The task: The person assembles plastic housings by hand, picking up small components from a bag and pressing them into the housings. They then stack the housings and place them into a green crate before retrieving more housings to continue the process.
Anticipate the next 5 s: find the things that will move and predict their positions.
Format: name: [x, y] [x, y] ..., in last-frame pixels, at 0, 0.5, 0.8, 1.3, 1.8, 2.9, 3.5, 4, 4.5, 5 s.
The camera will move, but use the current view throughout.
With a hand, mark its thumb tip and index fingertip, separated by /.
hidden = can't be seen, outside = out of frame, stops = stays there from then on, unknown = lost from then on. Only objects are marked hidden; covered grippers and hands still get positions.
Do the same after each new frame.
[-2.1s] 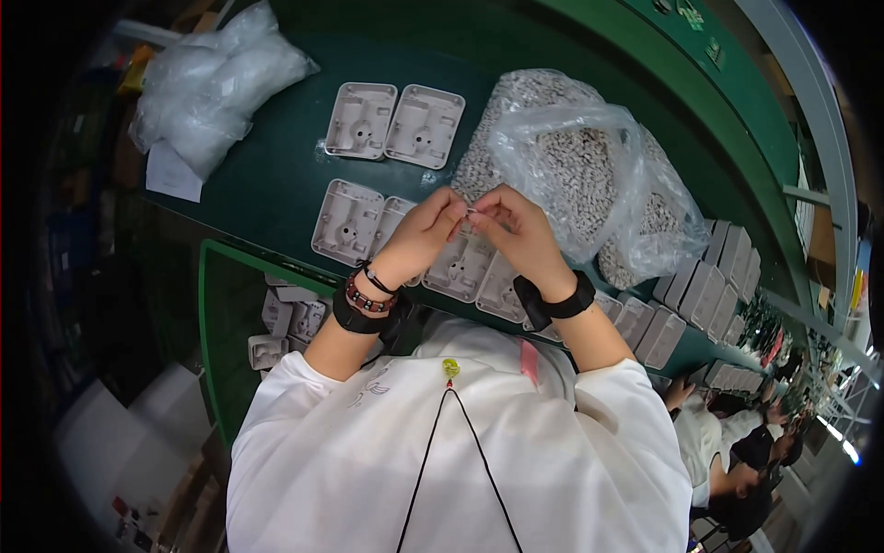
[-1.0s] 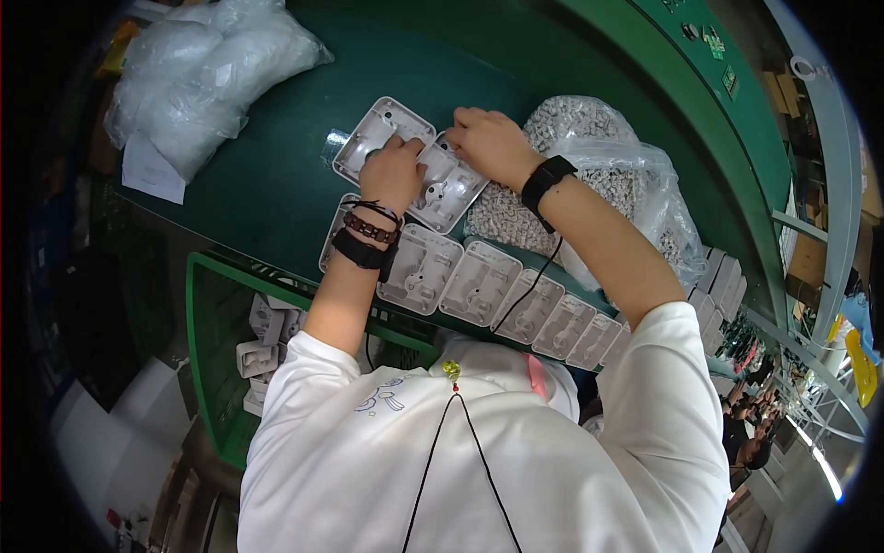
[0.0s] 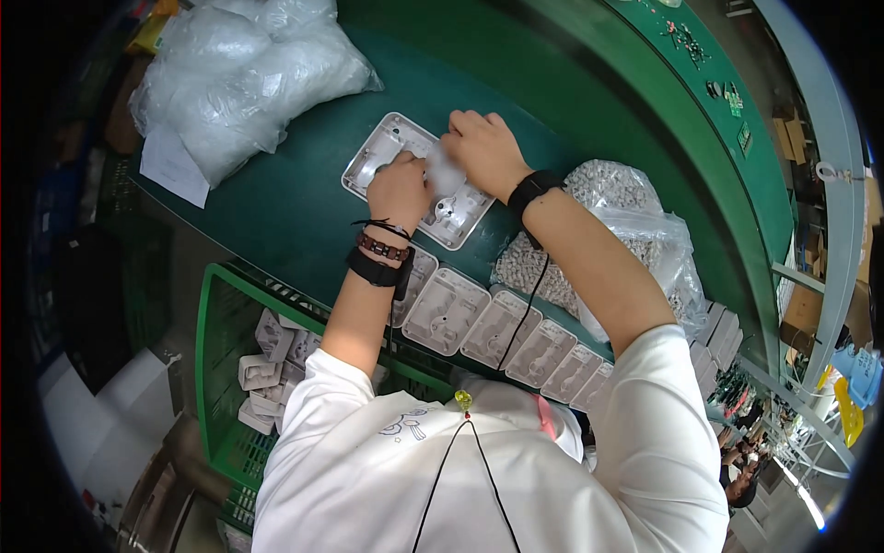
gray plastic housing: [453, 203] [449, 201] [456, 199] [451, 197] [468, 214] stops
gray plastic housing: [388, 159] [387, 156] [400, 156] [407, 167] [417, 184] stops
small gray component: hidden hidden hidden hidden hidden hidden hidden [634, 318] [510, 243] hidden
left hand: [428, 183]/[427, 165] [427, 185]/[425, 167] [430, 184]/[429, 167] [409, 175]/[404, 157] [404, 171]/[396, 153] [431, 191]/[427, 173] [437, 191]/[430, 171] [587, 306]/[583, 290] [502, 247]/[496, 233] [381, 171]/[383, 157]
right hand: [457, 156]/[457, 154] [463, 168]/[458, 166] [489, 165]/[469, 158] [687, 330]/[686, 326] [644, 299]/[652, 292] [683, 294]/[688, 296] [687, 307]/[690, 303] [642, 317]/[649, 308] [521, 247]/[525, 239] [421, 137]/[423, 141]

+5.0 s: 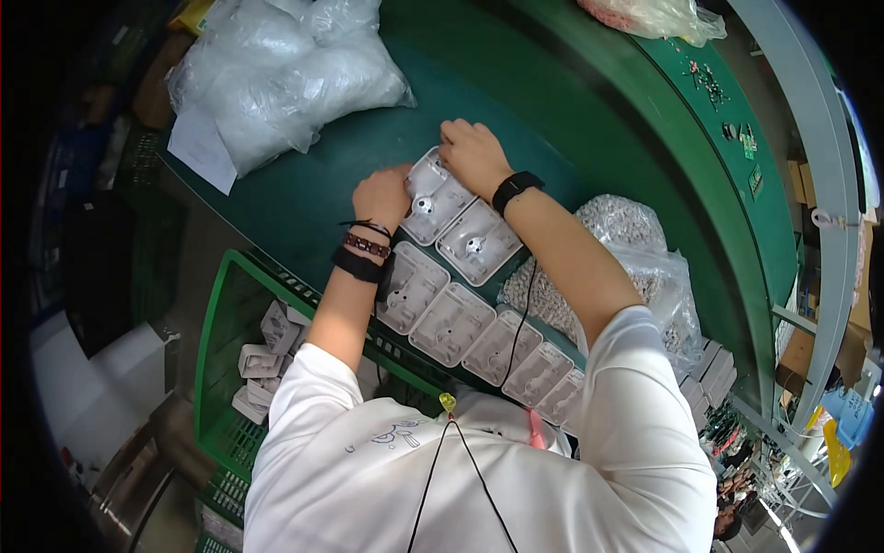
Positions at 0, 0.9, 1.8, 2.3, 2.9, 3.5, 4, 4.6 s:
gray plastic housing: [407, 288] [407, 288] [407, 288] [407, 288] [407, 288] [407, 288] [407, 288] [430, 296]
gray plastic housing: [564, 397] [564, 397] [564, 397] [564, 397] [564, 397] [564, 397] [564, 397] [579, 405]
gray plastic housing: [586, 411] [586, 411] [586, 411] [590, 400] [609, 405] [621, 407] [633, 425] [633, 425]
gray plastic housing: [611, 414] [611, 414] [611, 414] [606, 410] [626, 421] [639, 429] [649, 442] [649, 442]
gray plastic housing: [639, 430] [639, 430] [639, 430] [633, 428] [647, 436] [656, 444] stops
left hand: [405, 183]/[407, 169] [379, 217]/[366, 189] [576, 408]/[586, 391] [579, 385]/[591, 367] [597, 413]/[601, 403] [609, 426]/[621, 417] [350, 236]/[322, 222] [394, 260]/[362, 238]
right hand: [447, 155]/[448, 159] [544, 416]/[547, 402] [635, 429]/[632, 417] [632, 419]/[634, 407] [643, 432]/[641, 427] [655, 443]/[658, 441] [572, 405]/[584, 395] [555, 390]/[557, 390]

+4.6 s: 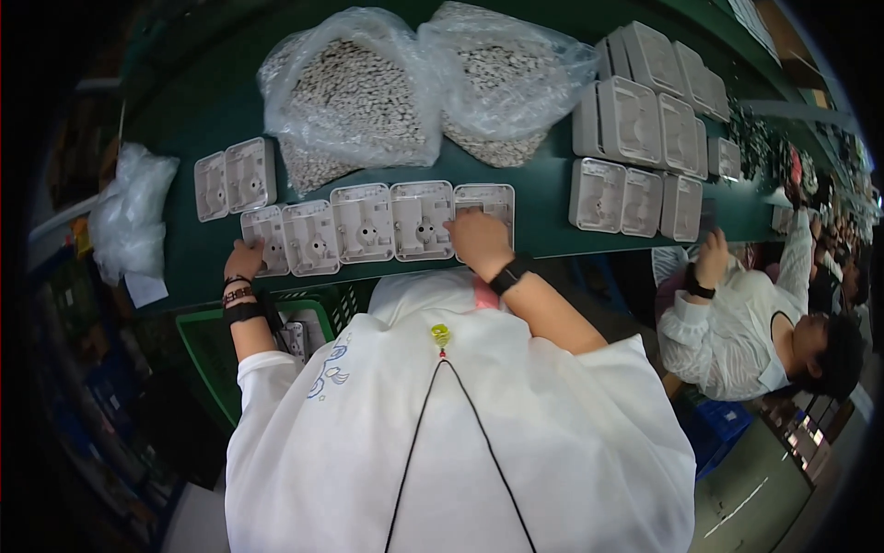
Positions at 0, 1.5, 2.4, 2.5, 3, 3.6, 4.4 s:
gray plastic housing: [264, 241] [281, 244] [390, 225] [390, 224] [385, 225] [579, 210] [640, 199]
gray plastic housing: [311, 236] [332, 240] [450, 219] [450, 218] [461, 215] [648, 208] [648, 201]
gray plastic housing: [362, 223] [384, 222] [511, 204] [511, 203] [535, 179] [689, 213] [682, 204]
gray plastic housing: [423, 220] [601, 192] [611, 195] [611, 195] [611, 195] [611, 195] hidden
gray plastic housing: [485, 218] [650, 198] [654, 203] [654, 203] [654, 203] hidden hidden
left hand: [260, 240]/[239, 246] [277, 242]/[254, 246] [367, 220]/[352, 225] [367, 220]/[354, 223] [356, 219]/[352, 220] [509, 190]/[501, 181] [592, 186]/[574, 187]
right hand: [448, 224]/[459, 222] [627, 188]/[635, 192] [470, 208]/[484, 206] [474, 206]/[486, 204] [504, 195]/[509, 190] [678, 207]/[684, 208] [668, 204]/[679, 200]

